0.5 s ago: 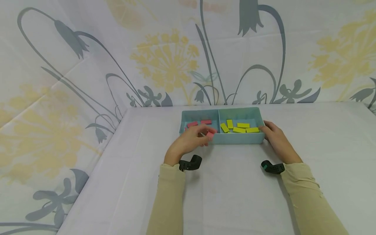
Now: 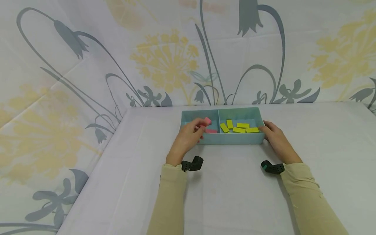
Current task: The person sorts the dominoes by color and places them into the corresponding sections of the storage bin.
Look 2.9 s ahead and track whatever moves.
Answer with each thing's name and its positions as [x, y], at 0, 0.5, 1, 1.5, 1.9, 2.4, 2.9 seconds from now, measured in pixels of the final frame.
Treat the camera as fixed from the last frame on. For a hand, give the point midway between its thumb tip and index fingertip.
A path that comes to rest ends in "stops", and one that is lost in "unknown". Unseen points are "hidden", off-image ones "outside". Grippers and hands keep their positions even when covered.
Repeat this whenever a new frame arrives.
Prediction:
pink domino: [207, 121] [204, 119] [207, 121] [209, 123] [211, 125] stops
left hand: [208, 127] [209, 124] [212, 125] [216, 129] [216, 128] [214, 127] [197, 121]

